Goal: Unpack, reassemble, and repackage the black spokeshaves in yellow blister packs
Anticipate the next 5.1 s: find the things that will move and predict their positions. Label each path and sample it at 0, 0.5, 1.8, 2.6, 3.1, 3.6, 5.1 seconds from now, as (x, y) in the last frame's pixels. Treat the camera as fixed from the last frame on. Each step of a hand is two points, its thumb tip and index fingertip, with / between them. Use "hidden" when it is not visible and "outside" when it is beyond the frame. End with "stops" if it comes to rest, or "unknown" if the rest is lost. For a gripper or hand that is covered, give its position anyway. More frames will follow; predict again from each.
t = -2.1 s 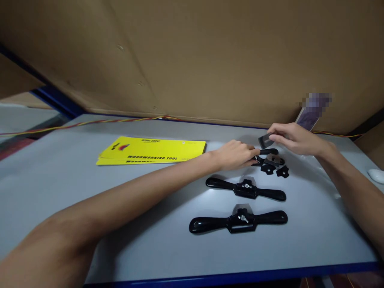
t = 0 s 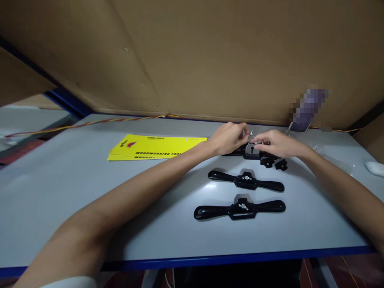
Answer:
black spokeshave: (252, 154) (252, 154) (247, 156) (249, 158) (250, 158) (248, 158) (244, 159)
black cap iron: (267, 162) (267, 162) hidden (261, 153) (262, 152) (259, 150) (247, 156)
small silver thumbscrew: (251, 133) (255, 138) hidden (257, 140) (257, 142) (252, 151) hidden
left hand: (246, 137)/(246, 137) (250, 143)/(251, 140) (242, 158)/(240, 146) (245, 160)/(245, 146) (244, 156)/(243, 148) (244, 159)/(242, 147) (245, 161)/(248, 151)
right hand: (254, 147)/(250, 147) (256, 140)/(254, 140) unknown

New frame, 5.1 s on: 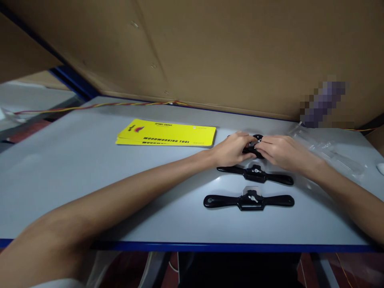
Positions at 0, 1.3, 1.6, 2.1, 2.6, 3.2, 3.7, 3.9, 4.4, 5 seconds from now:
right hand: (261, 150)/(260, 154) (267, 152)/(258, 153) (266, 150)/(258, 149) (268, 154)/(257, 157) (266, 151)/(262, 150) (262, 152)/(261, 149) (258, 148)/(262, 158) (261, 153)/(257, 150) (258, 148)/(259, 149) (274, 143)/(279, 145)

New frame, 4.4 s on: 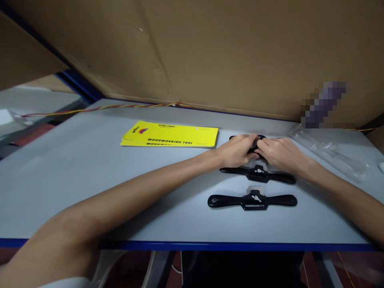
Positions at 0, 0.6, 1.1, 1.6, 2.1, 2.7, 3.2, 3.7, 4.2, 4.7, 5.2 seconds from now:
black spokeshave: (256, 152) (256, 158) (254, 161) stops
black spokeshave: (260, 138) (260, 138) (262, 140) (260, 138) (259, 138) (262, 145) stops
slotted steel blade: hidden (275, 149) (273, 148) (275, 147) (279, 148) (263, 143) stops
black cap iron: hidden (295, 161) (295, 161) (295, 161) (295, 161) (295, 161) (294, 161) (283, 144) (267, 142) (264, 144) (265, 145)
small silver thumbscrew: hidden hidden hidden hidden hidden hidden hidden hidden (254, 130) (256, 130) (266, 132)
left hand: (254, 154)/(257, 144) (254, 159)/(256, 150) (257, 139)/(260, 139) (259, 132)/(257, 134) (256, 129)/(254, 132) (259, 127)/(255, 133) (266, 127)/(262, 133) (257, 119)/(259, 119) (254, 131)/(259, 129) (257, 133)/(257, 129) (269, 138)/(268, 132)
right hand: (260, 149)/(261, 149) (275, 143)/(280, 145) (274, 153)/(273, 148) (275, 152)/(274, 146) (276, 148)/(285, 149) (268, 136)/(265, 136) (296, 169)/(292, 162) (273, 150)/(276, 151) (267, 145)/(272, 145) (261, 143)/(269, 141) (267, 133)/(267, 138)

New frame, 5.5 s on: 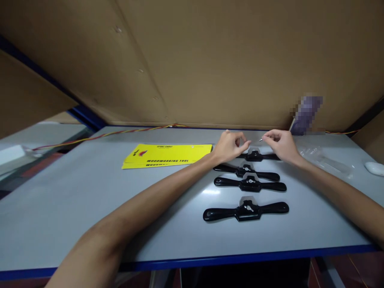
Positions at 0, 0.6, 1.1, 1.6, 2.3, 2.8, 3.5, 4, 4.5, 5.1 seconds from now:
small silver thumbscrew: (262, 139) (259, 138) (255, 150) (255, 148) (252, 151) hidden hidden hidden (254, 154) hidden
left hand: (251, 142)/(244, 146) (254, 158)/(251, 151) (252, 158)/(251, 152) (253, 158)/(251, 151) (253, 157)/(252, 150) stops
right hand: (262, 137)/(262, 140) (262, 140)/(257, 141) (256, 150)/(255, 150) (257, 147)/(255, 149) (254, 151)/(253, 155) (253, 154)/(255, 157) (254, 155)/(257, 157) (257, 154)/(259, 157) (258, 158)/(251, 153) (255, 153)/(259, 158)

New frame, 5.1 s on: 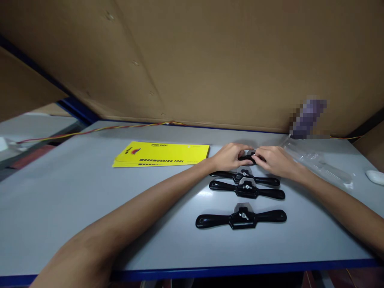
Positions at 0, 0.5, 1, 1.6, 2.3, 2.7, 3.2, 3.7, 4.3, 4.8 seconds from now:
right hand: (254, 156)/(257, 161) (256, 155)/(255, 157) (255, 154)/(257, 158) (259, 159)/(253, 159) (258, 162)/(253, 164) (261, 158)/(254, 158) (258, 161)/(257, 164) (254, 154)/(257, 161) (254, 157)/(257, 156) (251, 156)/(255, 156)

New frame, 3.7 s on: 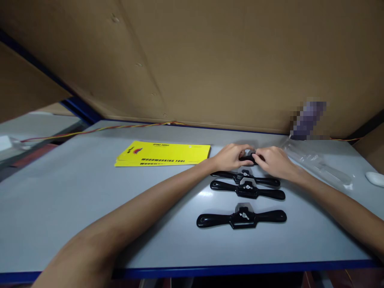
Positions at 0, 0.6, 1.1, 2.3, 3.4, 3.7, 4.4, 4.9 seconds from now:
clear plastic blister shell: (316, 163) (316, 163) (316, 163) (316, 163) (288, 143) (288, 144) (273, 152) (258, 150)
left hand: (253, 163)/(253, 152) (253, 162)/(253, 153) (252, 161)/(252, 152) (238, 160)/(236, 157) (248, 159)/(246, 154) (247, 159)/(245, 155) (247, 160)/(243, 154) (247, 159)/(244, 157)
right hand: (254, 155)/(258, 162) (255, 158)/(258, 157) (251, 157)/(256, 157) (310, 157)/(313, 148) (292, 149)/(295, 137) (292, 151)/(293, 139) (273, 156)/(273, 151) (251, 151)/(257, 159)

